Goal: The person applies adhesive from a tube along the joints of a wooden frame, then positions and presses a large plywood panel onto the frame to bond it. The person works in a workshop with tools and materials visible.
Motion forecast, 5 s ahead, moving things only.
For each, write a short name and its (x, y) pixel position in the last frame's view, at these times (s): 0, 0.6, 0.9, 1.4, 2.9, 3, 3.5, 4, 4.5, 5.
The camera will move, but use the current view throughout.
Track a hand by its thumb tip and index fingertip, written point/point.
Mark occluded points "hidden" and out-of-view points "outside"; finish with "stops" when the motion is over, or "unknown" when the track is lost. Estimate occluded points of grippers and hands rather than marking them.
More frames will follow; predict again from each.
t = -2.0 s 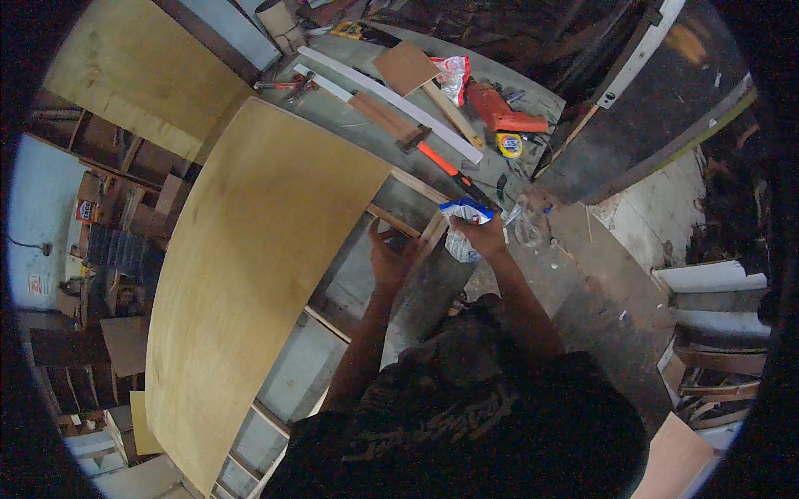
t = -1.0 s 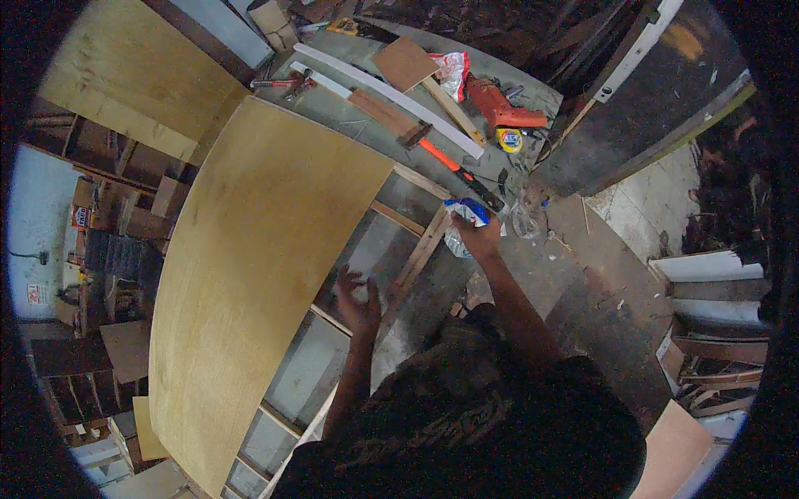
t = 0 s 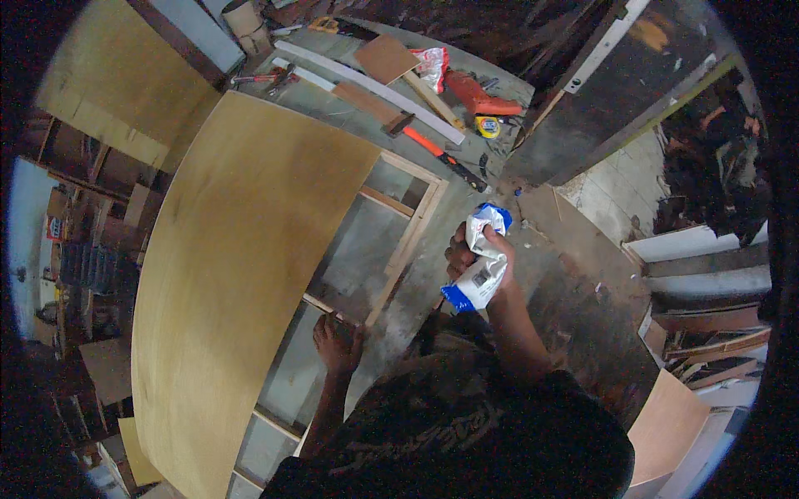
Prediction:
blue and white glue pouch: (484, 256) (499, 287) (509, 299) (527, 322) (425, 267) (423, 269) (422, 267) (425, 259) (435, 248) (441, 233)
left hand: (360, 329)/(333, 312) (362, 329)/(331, 312) (354, 325)/(330, 310) (519, 309)/(532, 286) (377, 337)/(351, 316) (377, 339)/(353, 317) (378, 340)/(367, 323) (373, 345)/(370, 331) stops
right hand: (490, 225)/(456, 236) (523, 261)/(474, 272) (535, 276)/(488, 278) (539, 309)/(500, 280) (412, 266)/(420, 259) (410, 268)/(415, 261) (407, 267)/(415, 259) (410, 260)/(419, 253) (421, 250)/(428, 243) (427, 234)/(435, 229)

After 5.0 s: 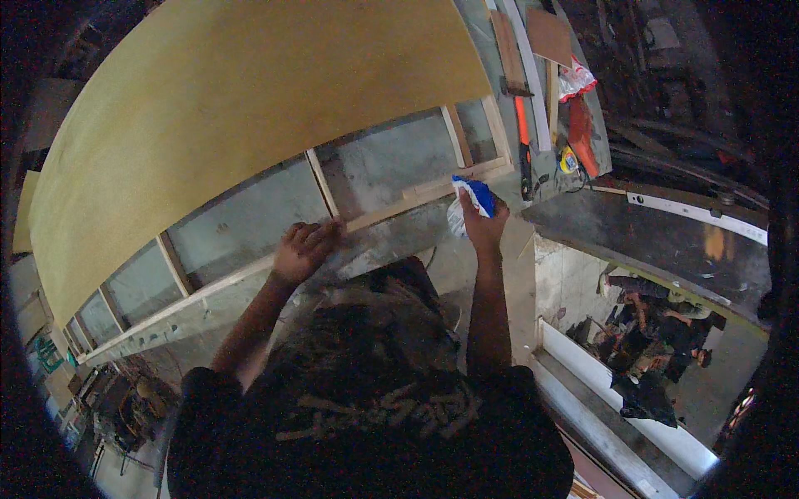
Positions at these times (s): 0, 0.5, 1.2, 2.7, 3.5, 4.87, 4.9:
blue and white glue pouch: (471, 201) (494, 191) (508, 188) (391, 231) (333, 250) (236, 288) (235, 290)
left hand: (325, 247)/(333, 235) (325, 244)/(336, 232) (323, 246)/(334, 234) (162, 316)/(142, 315) (168, 317)/(147, 310) (114, 341)/(110, 345) (113, 340)/(109, 344)
right hand: (461, 191)/(468, 192) (484, 184)/(492, 183) (502, 180)/(515, 181) (378, 226)/(390, 224) (320, 248)/(333, 244) (229, 290)/(239, 285) (227, 290)/(237, 287)

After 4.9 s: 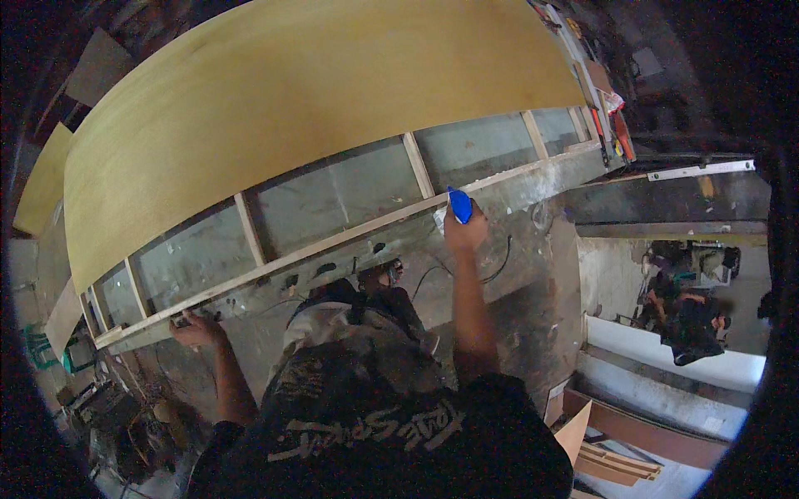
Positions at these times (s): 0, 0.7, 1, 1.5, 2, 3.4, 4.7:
blue and white glue pouch: (458, 207) (418, 227) (396, 235) (358, 251) (323, 266) (226, 309) (152, 339)
left hand: (186, 308)/(168, 319) (177, 314)/(153, 321) (168, 306)/(153, 300) (173, 307)/(164, 301) (179, 305)/(163, 300) (153, 320)/(149, 316) (119, 348)/(106, 331)
right hand: (448, 208)/(458, 206) (410, 228)/(421, 224) (388, 235)/(400, 231) (349, 252)/(365, 245) (311, 269)/(325, 264) (217, 315)/(227, 304) (150, 338)/(153, 336)

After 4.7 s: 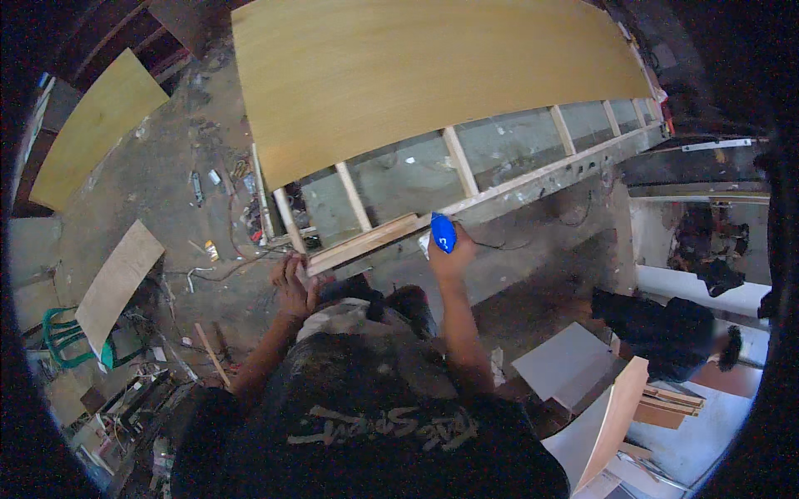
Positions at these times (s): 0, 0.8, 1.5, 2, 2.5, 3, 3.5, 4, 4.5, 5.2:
blue and white glue pouch: (441, 233) (330, 273) (307, 334) (195, 204) (209, 110) outside outside outside outside outside
large plywood panel: (462, 62) (462, 62) (462, 62) (462, 62) (462, 62) (462, 62) (462, 62) (505, 93) (440, 85) (434, 17)
left hand: (315, 280)/(295, 256) (226, 289)/(226, 286) (263, 92)/(268, 94) (259, 91)/(252, 82) (272, 32)/(271, 31) (246, 41)/(249, 44) outside (431, 30)/(432, 22) outside outside
right hand: (432, 234)/(444, 228) (324, 273)/(335, 269) (301, 320)/(317, 329) (188, 186)/(206, 197) (212, 92)/(220, 99) outside outside outside outside outside

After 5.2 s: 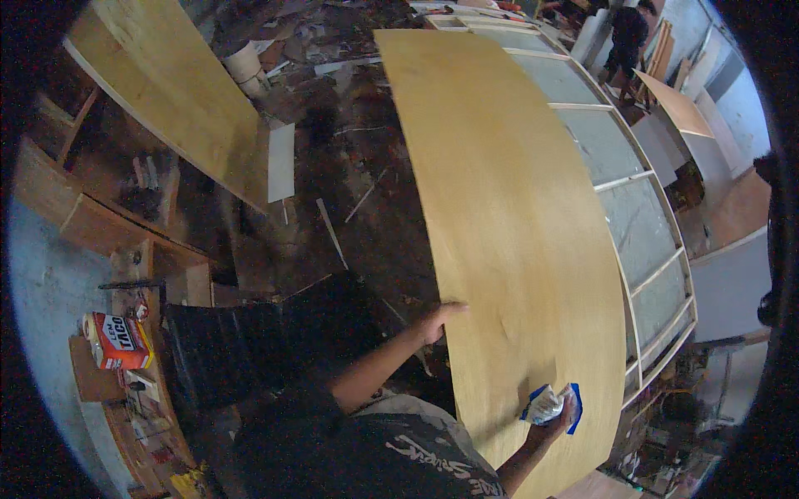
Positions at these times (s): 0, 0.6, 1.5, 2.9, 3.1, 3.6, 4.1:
blue and white glue pouch: (552, 407) (521, 433) (494, 484) outside outside outside outside
large plywood panel: (518, 243) (459, 297) (428, 339) (408, 332) (408, 347) (419, 381) (425, 345)
left hand: (464, 307)/(472, 305) (388, 364)/(392, 338) (404, 333)/(399, 328) (391, 327)/(389, 322) (393, 329)/(390, 327) (401, 381)/(398, 372) (397, 358)/(395, 347)
right hand: (572, 400)/(569, 394) (539, 427)/(531, 422) (514, 479)/(507, 470) outside outside outside outside

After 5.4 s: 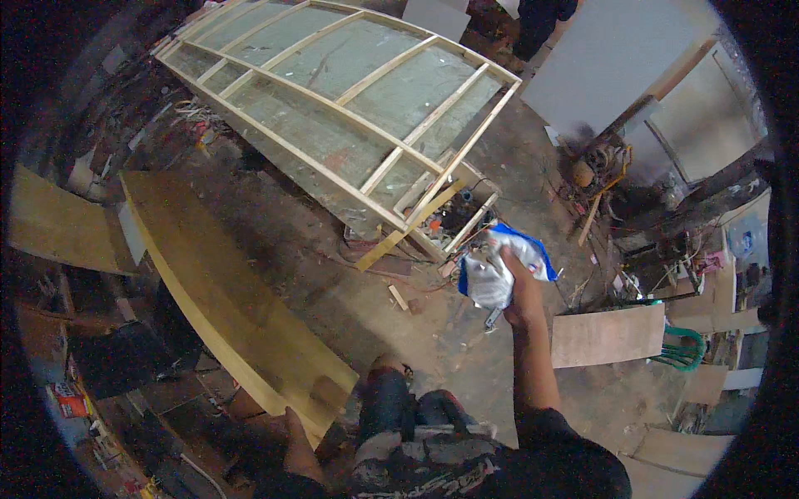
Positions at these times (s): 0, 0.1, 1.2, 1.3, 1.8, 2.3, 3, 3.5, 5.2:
blue and white glue pouch: (501, 267) (498, 243) (548, 156) (546, 150) (478, 186) (469, 193) (489, 155) (501, 136) (546, 179)
large plywood panel: (227, 299) (227, 298) (281, 200) stops
left hand: (282, 404)/(269, 406) (280, 396)/(265, 398) (347, 227)/(321, 225) (340, 232)/(316, 227) (353, 226)/(328, 221) (361, 218)/(333, 214) (351, 224)/(323, 219) (345, 227)/(319, 223) (333, 244)/(307, 241)
right hand: (506, 248)/(494, 244) (494, 225)/(487, 225) (539, 154)/(540, 156) (536, 151)/(538, 155) (473, 188)/(470, 175) (468, 199)/(464, 180) (486, 156)/(486, 149) (497, 143)/(498, 130) (540, 173)/(541, 175)

